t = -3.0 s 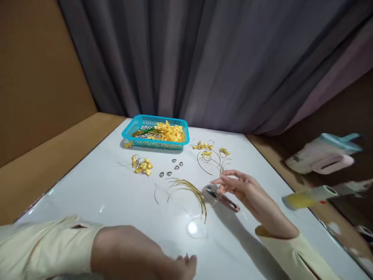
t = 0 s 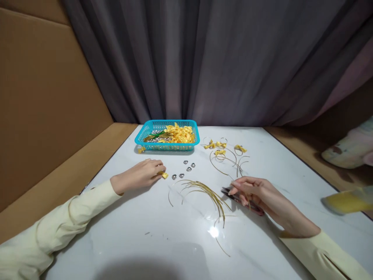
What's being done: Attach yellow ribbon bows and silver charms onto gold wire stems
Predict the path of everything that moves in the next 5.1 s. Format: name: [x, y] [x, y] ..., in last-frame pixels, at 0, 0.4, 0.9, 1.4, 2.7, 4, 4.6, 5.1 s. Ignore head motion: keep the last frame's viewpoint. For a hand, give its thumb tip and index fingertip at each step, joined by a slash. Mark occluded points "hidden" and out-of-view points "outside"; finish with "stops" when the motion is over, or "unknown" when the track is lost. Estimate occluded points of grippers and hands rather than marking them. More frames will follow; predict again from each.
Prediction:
yellow ribbon bow: [164, 175] [182, 167] [200, 171] [199, 181] [202, 177] [203, 177] [202, 176] [200, 171]
needle with thread: [231, 194] [207, 196] hidden hidden [218, 181] [207, 187] [203, 185] [199, 181]
left hand: [162, 175]/[165, 176] [184, 170]/[184, 168] [197, 169]/[197, 167] [200, 171]/[201, 180] [201, 176]/[193, 185] [201, 176]/[192, 187] [200, 175]/[188, 185] [198, 172]/[195, 183]
right hand: [232, 179]/[231, 192] [215, 197]/[213, 201] [202, 176]/[200, 183] [208, 186]/[205, 193] [222, 180]/[223, 192] [217, 193]/[216, 210] [212, 189]/[212, 205] [207, 185]/[207, 197]

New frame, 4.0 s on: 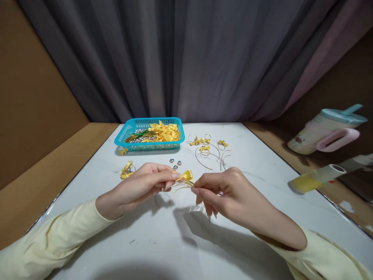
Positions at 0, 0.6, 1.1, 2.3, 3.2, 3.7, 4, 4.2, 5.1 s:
yellow ribbon bow: [185, 177] [184, 175] [182, 170] [193, 199] [186, 188] [188, 188] [183, 182] [185, 180] [191, 191]
needle with thread: [189, 186] [186, 183] [182, 180] [186, 190] [184, 183] [189, 177] [190, 171] [187, 170] [190, 179]
left hand: [183, 175]/[175, 188] [183, 174]/[171, 186] [181, 170]/[178, 182] [189, 196]/[185, 208] [184, 193]/[181, 209] [186, 188]/[187, 197] [188, 182]/[188, 189] [187, 181]/[189, 187] [190, 191]/[191, 202]
right hand: [199, 190]/[198, 207] [195, 187]/[195, 203] [190, 183]/[191, 196] [185, 190]/[186, 174] [187, 181]/[193, 168] [189, 174]/[198, 164] [191, 165]/[195, 158] [186, 171]/[187, 169] [190, 167]/[194, 174]

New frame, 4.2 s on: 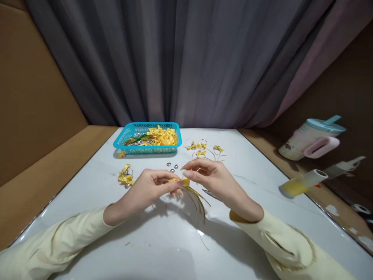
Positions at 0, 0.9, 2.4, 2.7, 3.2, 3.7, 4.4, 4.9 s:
yellow ribbon bow: [181, 182] [187, 193] [186, 218] [185, 218] [185, 217] [185, 217] [185, 202] [183, 189]
silver heart charm: hidden [157, 180] [157, 180] [157, 180] [155, 182] [158, 176] [249, 123] [200, 190]
needle with thread: [183, 172] [186, 181] [159, 176] [158, 176] [150, 179] [151, 170] [231, 133] [267, 170]
left hand: [183, 183]/[185, 188] [186, 193]/[187, 204] [187, 221]/[186, 226] [186, 220]/[185, 226] [185, 221]/[186, 226] [185, 220]/[183, 227] [184, 202]/[185, 211] [180, 191]/[182, 197]
right hand: [183, 173]/[183, 171] [187, 170]/[190, 176] [166, 180]/[161, 179] [163, 180]/[159, 177] [155, 185]/[149, 182] [149, 166]/[155, 168] [236, 111]/[236, 111] [312, 135]/[320, 143]

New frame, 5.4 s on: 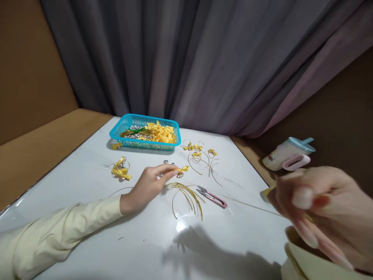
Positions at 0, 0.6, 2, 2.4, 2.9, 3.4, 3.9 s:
yellow ribbon bow: [182, 170] [189, 174] [187, 178] [190, 178] [190, 178] [195, 185] [199, 197]
silver heart charm: [180, 175] [172, 204] [184, 204] [180, 211] [183, 213] [184, 206] hidden
needle with thread: [236, 181] [198, 183] [190, 184] [188, 184] [193, 186] [198, 170] [187, 181]
left hand: [176, 172]/[179, 173] [184, 172]/[183, 184] [180, 182]/[181, 191] [180, 186]/[187, 193] [179, 184]/[185, 190] [180, 190]/[191, 194] [184, 200]/[195, 207]

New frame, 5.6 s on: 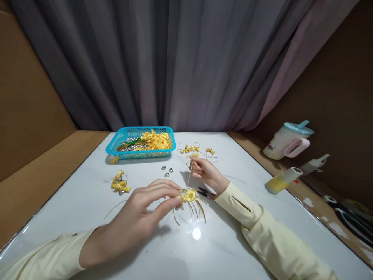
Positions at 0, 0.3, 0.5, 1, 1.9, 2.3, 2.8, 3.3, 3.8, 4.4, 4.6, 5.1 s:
yellow ribbon bow: [188, 195] [184, 185] [181, 183] [185, 194] [176, 176] [175, 173] [180, 188] [192, 234] [173, 215] [173, 206] stops
silver heart charm: hidden [183, 197] [176, 194] [189, 206] [174, 188] [173, 183] [175, 202] [185, 256] [173, 224] [167, 210] [164, 215] [164, 215]
needle with thread: [191, 171] hidden hidden hidden hidden hidden [193, 166] [195, 169] [201, 156] [187, 150] [185, 158] [210, 159]
left hand: [178, 199]/[184, 206] [176, 185]/[180, 193] [175, 186]/[178, 191] [173, 199]/[181, 212] [166, 184]/[173, 184] [164, 181]/[170, 183] [168, 191]/[172, 198] [176, 227]/[183, 244] [163, 230]/[172, 228] [176, 251]/[171, 228] [163, 202]/[163, 210] [175, 211]/[178, 210]

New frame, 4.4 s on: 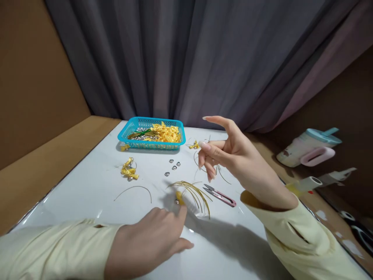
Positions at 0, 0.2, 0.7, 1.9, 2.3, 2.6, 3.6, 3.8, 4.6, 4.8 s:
yellow ribbon bow: [180, 198] [182, 199] [180, 200] [182, 208] stops
needle with thread: [206, 144] [207, 152] [241, 155] [184, 166] hidden hidden hidden hidden hidden hidden
gold wire stem: hidden hidden hidden hidden [185, 185] [185, 184] [177, 172] [164, 177] [171, 169] [171, 168]
left hand: [181, 241]/[177, 218] [172, 193]/[171, 201] [182, 203]/[185, 203] [177, 218]/[165, 223] [177, 220]/[163, 226] [176, 219]/[164, 225] [171, 182]/[179, 183] [176, 178]/[178, 188] [165, 162]/[169, 159] [166, 161]/[172, 159]
right hand: [202, 144]/[204, 120] [204, 150]/[204, 130] [233, 164]/[229, 145] [186, 172]/[180, 169] [187, 182]/[181, 186] [180, 178]/[180, 180] [186, 164]/[182, 161] [187, 172]/[180, 164] [186, 169]/[182, 166] [187, 167]/[185, 163]

